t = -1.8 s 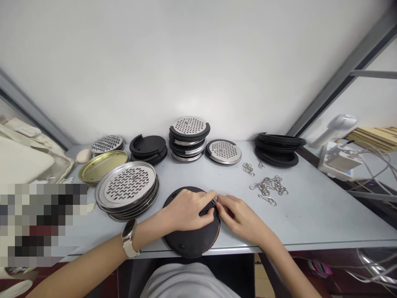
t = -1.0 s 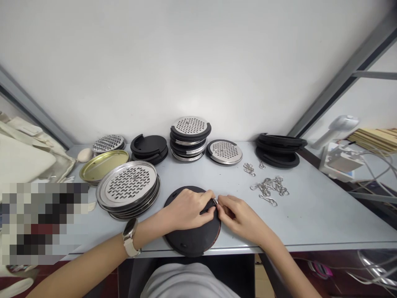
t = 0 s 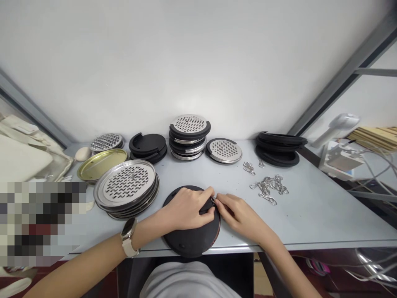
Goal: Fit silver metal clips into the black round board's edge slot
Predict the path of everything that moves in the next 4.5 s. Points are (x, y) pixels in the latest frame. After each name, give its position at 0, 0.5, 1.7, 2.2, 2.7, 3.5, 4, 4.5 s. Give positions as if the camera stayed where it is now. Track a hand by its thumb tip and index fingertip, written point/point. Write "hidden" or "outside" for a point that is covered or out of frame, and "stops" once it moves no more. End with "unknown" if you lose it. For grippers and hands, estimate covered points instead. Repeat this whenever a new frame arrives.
silver metal clip: (214, 201) (216, 203) (218, 209) (218, 209) (218, 210) (217, 207) stops
right hand: (218, 203)/(222, 214) (220, 207)/(223, 216) (218, 205)/(227, 218) (218, 204)/(228, 217) (217, 203)/(229, 217) (218, 204)/(227, 217) stops

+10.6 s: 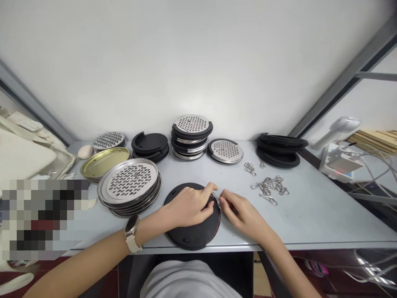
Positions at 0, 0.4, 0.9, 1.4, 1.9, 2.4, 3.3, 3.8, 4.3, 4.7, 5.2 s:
left hand: (213, 202)/(215, 191) (214, 204)/(215, 194) (213, 203)/(213, 192) (213, 203)/(213, 195) (213, 202)/(212, 198) (212, 200)/(212, 192) (212, 201)/(211, 197) (212, 200)/(210, 198) (210, 199)/(209, 198) (211, 199)/(210, 196) (212, 199)/(211, 194)

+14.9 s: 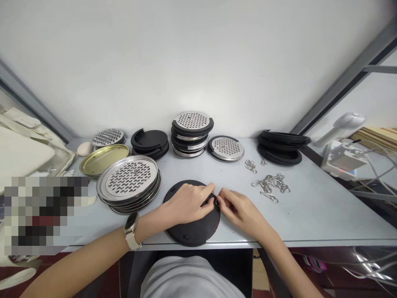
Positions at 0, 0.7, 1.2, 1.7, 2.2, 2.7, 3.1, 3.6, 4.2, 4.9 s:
left hand: (213, 199)/(211, 197) (213, 200)/(211, 198) (213, 199)/(210, 198) (213, 199)/(210, 197) (213, 199)/(211, 193) (211, 196)/(211, 188) (212, 197)/(214, 189) (212, 197)/(209, 195) (212, 197)/(212, 190) (211, 196)/(218, 184)

